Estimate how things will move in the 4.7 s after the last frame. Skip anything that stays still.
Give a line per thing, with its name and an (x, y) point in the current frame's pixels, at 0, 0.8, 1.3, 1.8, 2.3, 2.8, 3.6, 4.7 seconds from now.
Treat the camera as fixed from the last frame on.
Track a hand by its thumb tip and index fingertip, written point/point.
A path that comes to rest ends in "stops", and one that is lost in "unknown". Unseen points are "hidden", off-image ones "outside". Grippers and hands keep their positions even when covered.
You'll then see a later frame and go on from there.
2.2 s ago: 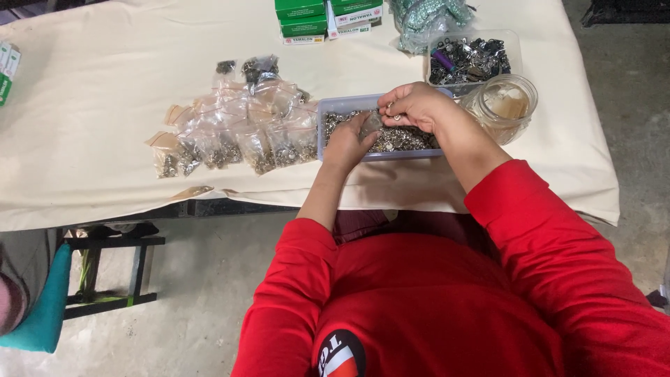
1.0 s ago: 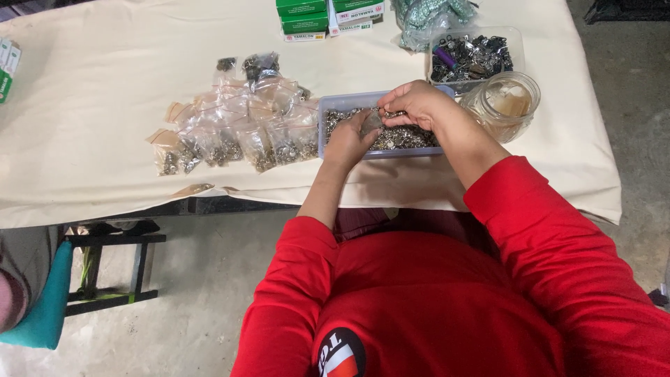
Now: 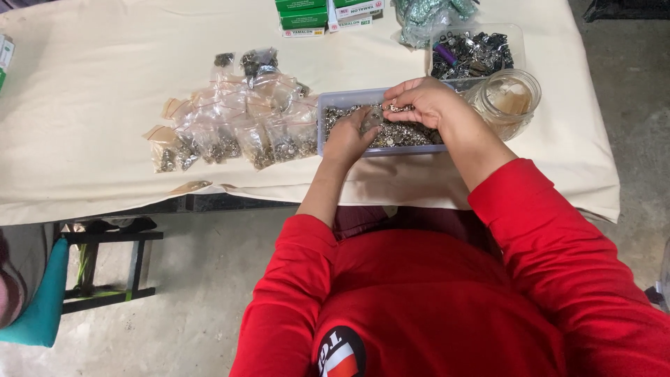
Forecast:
handful of silver metal fasteners: (398, 108) (402, 100) (391, 107) (395, 101) (384, 107) (398, 105) (397, 104) (387, 102)

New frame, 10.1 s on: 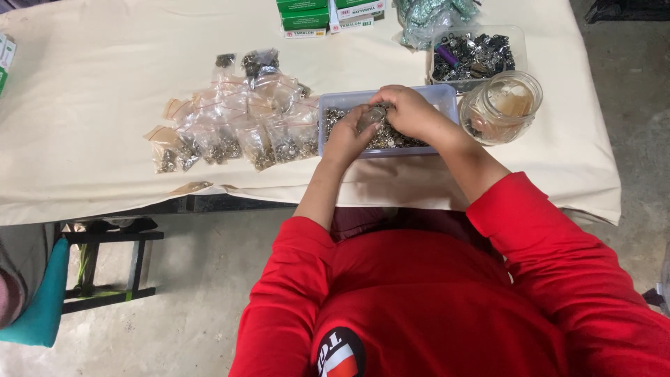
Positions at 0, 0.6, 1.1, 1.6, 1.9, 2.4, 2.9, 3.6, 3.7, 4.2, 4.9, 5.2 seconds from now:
small clear zip bag: (371, 118) (368, 115) (345, 137) (231, 151) (225, 147) (226, 146) (231, 143) stops
small clear zip bag: hidden hidden hidden hidden hidden hidden hidden (515, 91) (514, 83) (385, 147) (386, 154) (395, 168)
left hand: (380, 126)/(372, 108) (380, 127)/(379, 110) (358, 146)/(352, 153) (239, 156)/(241, 152) (233, 165)/(212, 150) (227, 166)/(203, 144) (224, 171)/(189, 153) (284, 137)/(248, 110) (313, 138)/(299, 110) (366, 123)/(405, 133) (401, 150)/(405, 143) (404, 160)/(408, 154)
right hand: (389, 109)/(370, 103) (371, 105)/(373, 101) (389, 136)/(383, 124) (476, 182)/(468, 178) (487, 191)/(480, 185) (515, 166)/(509, 157) (511, 107)/(526, 82) (526, 78)/(525, 81) (536, 78)/(534, 86) (410, 174)/(408, 172) (408, 152)/(402, 138) (405, 162)/(398, 150)

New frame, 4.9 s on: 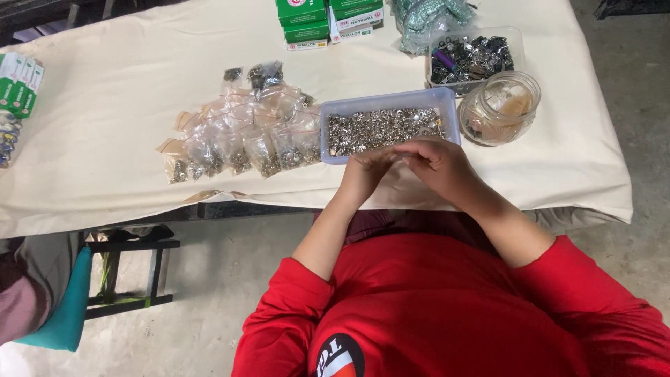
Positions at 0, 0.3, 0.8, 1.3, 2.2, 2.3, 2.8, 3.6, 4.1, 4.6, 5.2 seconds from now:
small clear zip bag: (383, 160) (394, 173) (387, 210) (385, 221) (385, 208) (383, 207) (384, 202) (351, 107) (361, 118) (369, 122) (376, 122)
handful of silver metal fasteners: hidden hidden hidden hidden hidden hidden hidden hidden (402, 122) (412, 119) (410, 110)
left hand: (399, 156)/(403, 149) (402, 165)/(406, 159) (403, 175)/(415, 177) (406, 179)/(416, 174) (408, 193)/(421, 171) (406, 203)/(423, 176) (399, 202)/(407, 176) (363, 112)/(347, 88) (373, 124)/(357, 101) (380, 132)/(368, 107) (381, 135)/(372, 112)
right hand: (404, 158)/(397, 144) (402, 168)/(395, 156) (407, 188)/(403, 187) (409, 196)/(403, 194) (409, 200)/(400, 199) (406, 206)/(409, 215) (392, 165)/(403, 192) (393, 147)/(379, 126) (404, 134)/(397, 128) (409, 109)/(405, 102) (402, 103)/(397, 97)

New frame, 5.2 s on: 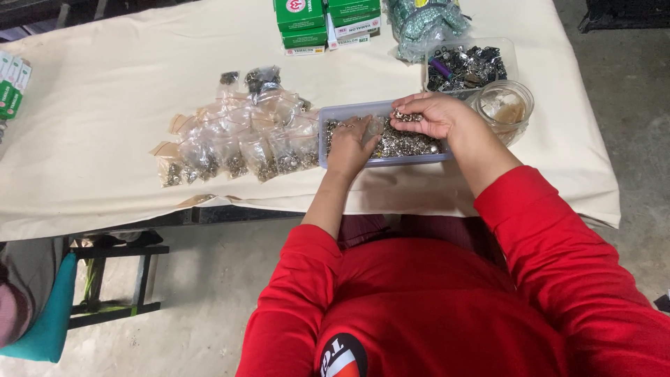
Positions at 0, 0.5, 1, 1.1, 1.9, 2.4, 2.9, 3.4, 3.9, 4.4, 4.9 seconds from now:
handful of silver metal fasteners: (407, 116) (395, 118) stops
right hand: (399, 109)/(394, 104) (384, 113)/(380, 107) (384, 116)/(381, 108) (380, 116)/(378, 108) (392, 113)/(384, 105) (388, 113)/(382, 103) (389, 110)/(383, 102) (389, 114)/(381, 108) (389, 118)/(380, 110) (399, 116)/(389, 107) (391, 113)/(382, 108)

